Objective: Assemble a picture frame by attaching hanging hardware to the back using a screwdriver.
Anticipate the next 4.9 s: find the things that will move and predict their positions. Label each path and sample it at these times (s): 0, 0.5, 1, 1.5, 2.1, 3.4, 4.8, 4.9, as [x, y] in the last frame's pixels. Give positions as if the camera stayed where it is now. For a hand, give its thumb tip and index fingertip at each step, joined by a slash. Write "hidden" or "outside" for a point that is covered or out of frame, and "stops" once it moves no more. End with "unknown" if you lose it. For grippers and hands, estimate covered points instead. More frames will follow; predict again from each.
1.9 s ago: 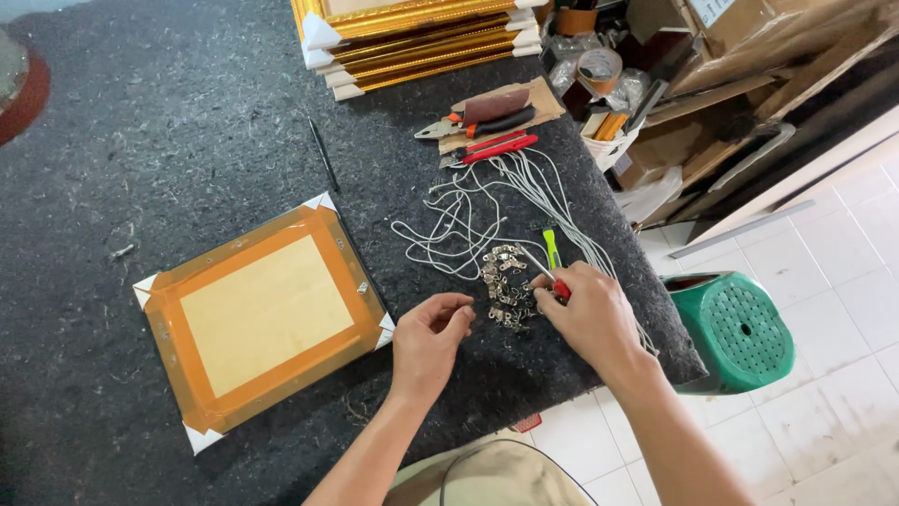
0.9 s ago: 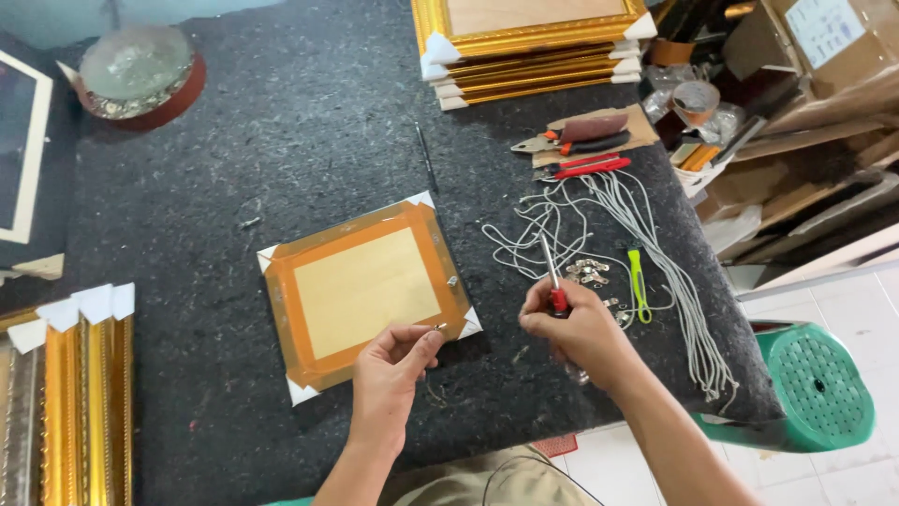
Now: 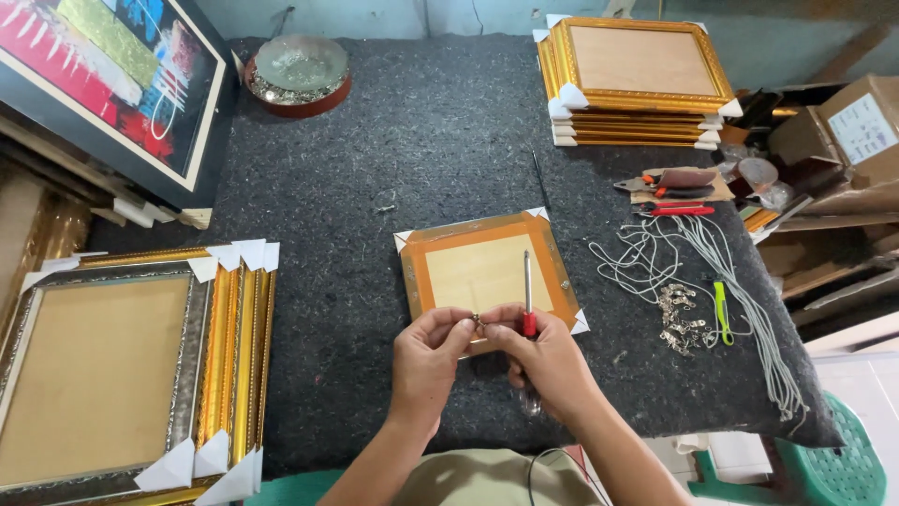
red-handled screwdriver: [530, 322] [506, 319] [514, 314] [517, 308] [512, 300] [468, 314] [486, 267] [484, 264]
small metal hanger with screw: [478, 322] [458, 320] [469, 306] [471, 298] [463, 295] [404, 308] [410, 304] [411, 303]
left hand: [471, 323]/[476, 317] [455, 323]/[458, 318] [466, 314]/[467, 307] [468, 306]/[470, 305] [465, 303]/[462, 293] [406, 314]/[403, 299] [409, 315]/[409, 300] [410, 314]/[411, 301]
right hand: [487, 328]/[484, 324] [466, 322]/[468, 322] [479, 309]/[482, 315] [488, 300]/[489, 306] [495, 287]/[489, 289] [459, 314]/[462, 316] [479, 274]/[476, 266] [487, 269]/[474, 268]

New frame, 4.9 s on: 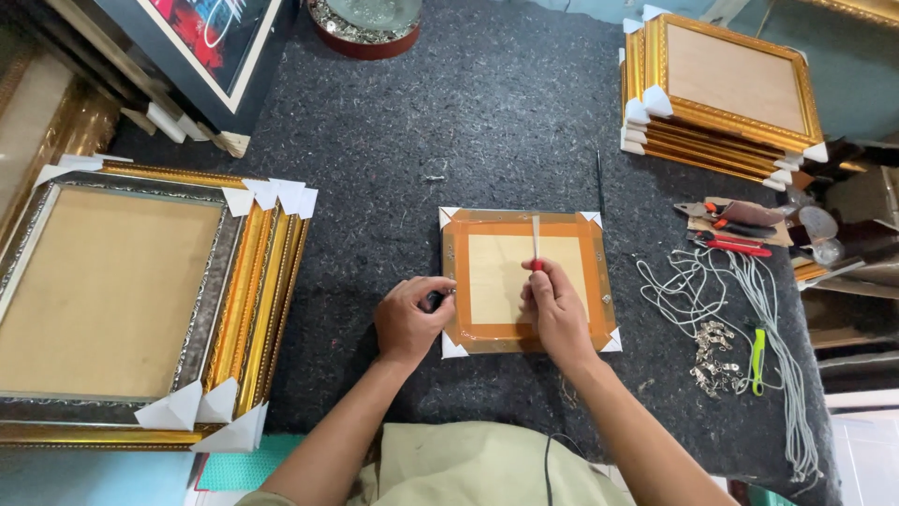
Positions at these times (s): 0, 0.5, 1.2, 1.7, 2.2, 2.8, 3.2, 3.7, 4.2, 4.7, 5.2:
red-handled screwdriver: [537, 266] [520, 303] [498, 295] [473, 282] [502, 289] [532, 285] [522, 287] [498, 293] [498, 289] [494, 289] [487, 287]
right hand: [540, 271]/[525, 267] [525, 311]/[514, 298] [504, 305]/[503, 296] [499, 283]/[497, 277] [514, 292]/[499, 288] [547, 295]/[535, 286] [539, 291]/[524, 287] [515, 299]/[500, 287] [517, 296]/[501, 287] [532, 301]/[502, 286] [506, 281]/[504, 267]

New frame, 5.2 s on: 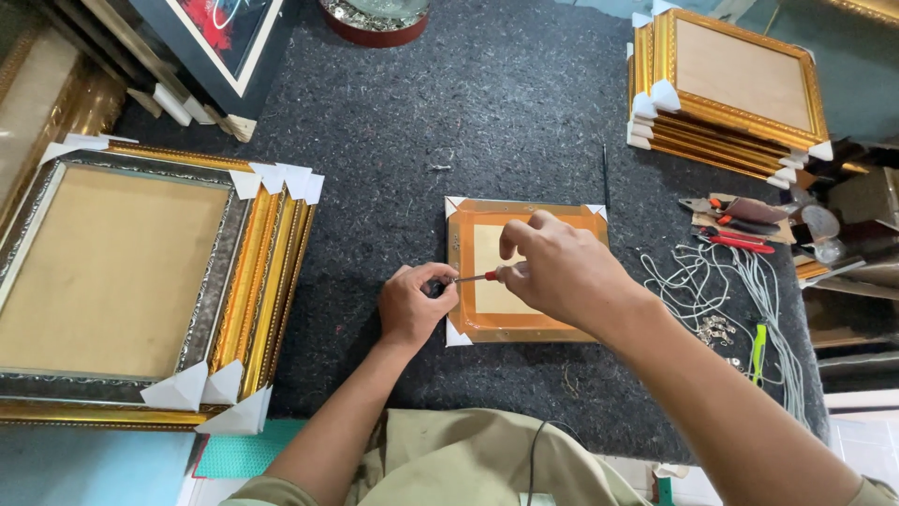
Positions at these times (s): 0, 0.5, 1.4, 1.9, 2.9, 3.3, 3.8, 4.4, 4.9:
red-handled screwdriver: [492, 275] [482, 275] [480, 273] [473, 271] [465, 271] stops
right hand: [510, 270]/[509, 256] [494, 264]/[507, 261] [497, 266]/[483, 266] [489, 262]/[477, 265] [498, 262]/[480, 272] [491, 260]/[483, 271] [483, 261]/[493, 241] [459, 261]/[481, 248] [478, 265]/[476, 265]

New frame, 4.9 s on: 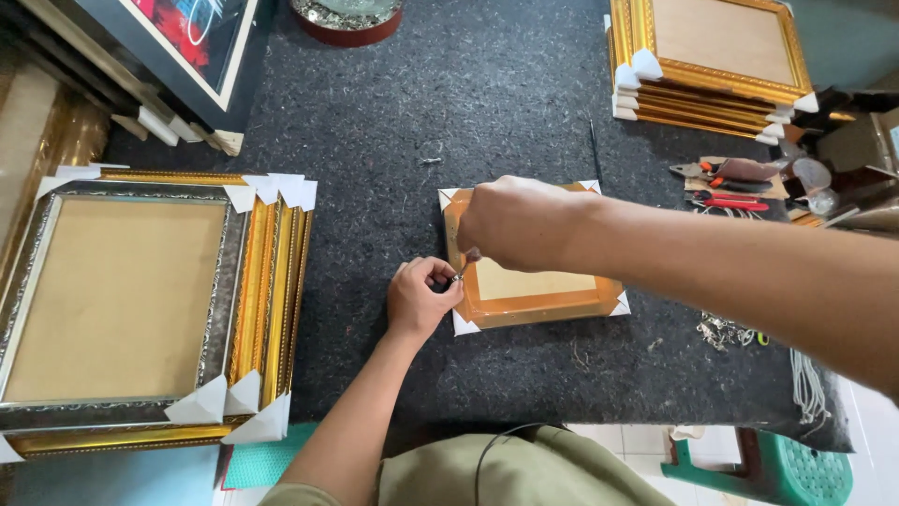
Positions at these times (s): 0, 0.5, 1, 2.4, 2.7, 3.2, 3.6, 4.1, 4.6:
right hand: [483, 250]/[481, 250] [463, 251]/[463, 220] [446, 238]/[497, 237] [476, 255]/[522, 250] [471, 250]/[481, 267] [511, 236]/[510, 242] [459, 233]/[496, 236] [474, 239]/[490, 252] [487, 237]/[473, 245]

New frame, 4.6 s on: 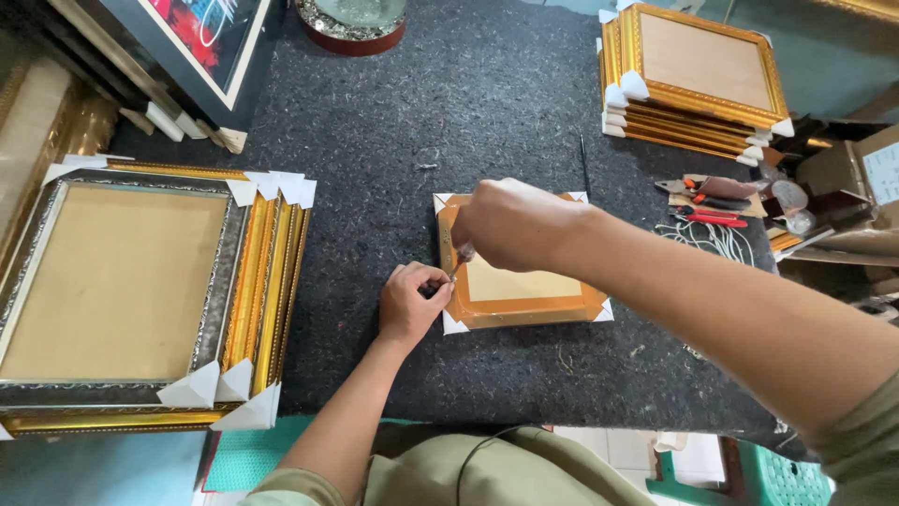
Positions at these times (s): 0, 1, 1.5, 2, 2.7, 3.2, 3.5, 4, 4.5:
right hand: [475, 239]/[463, 246] [470, 241]/[482, 261] [485, 251]/[489, 255] [466, 246]/[484, 234] [464, 248]/[444, 242] [458, 249]/[490, 245] [474, 258]/[475, 267] [478, 263]/[466, 244] [471, 258]/[500, 265]

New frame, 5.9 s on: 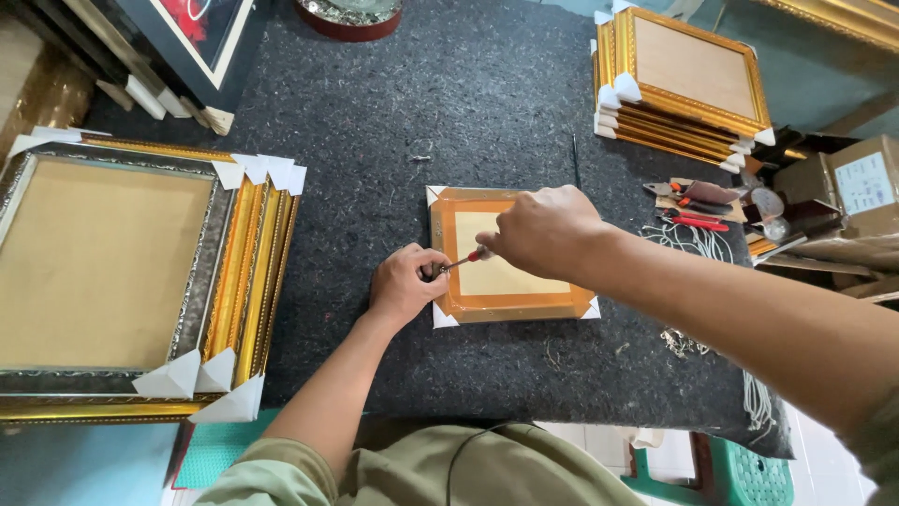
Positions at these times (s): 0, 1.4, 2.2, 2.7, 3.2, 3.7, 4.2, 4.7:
red-handled screwdriver: [475, 256] [464, 259] [467, 255] [471, 260] [461, 260] [450, 260] [461, 253] [460, 261]
right hand: [483, 245]/[522, 247] [458, 251]/[509, 255] [518, 247]/[490, 239] [479, 239]/[522, 255] [479, 254]/[481, 251] [486, 249]/[465, 262] [460, 228]/[503, 235] [472, 259]/[472, 256]

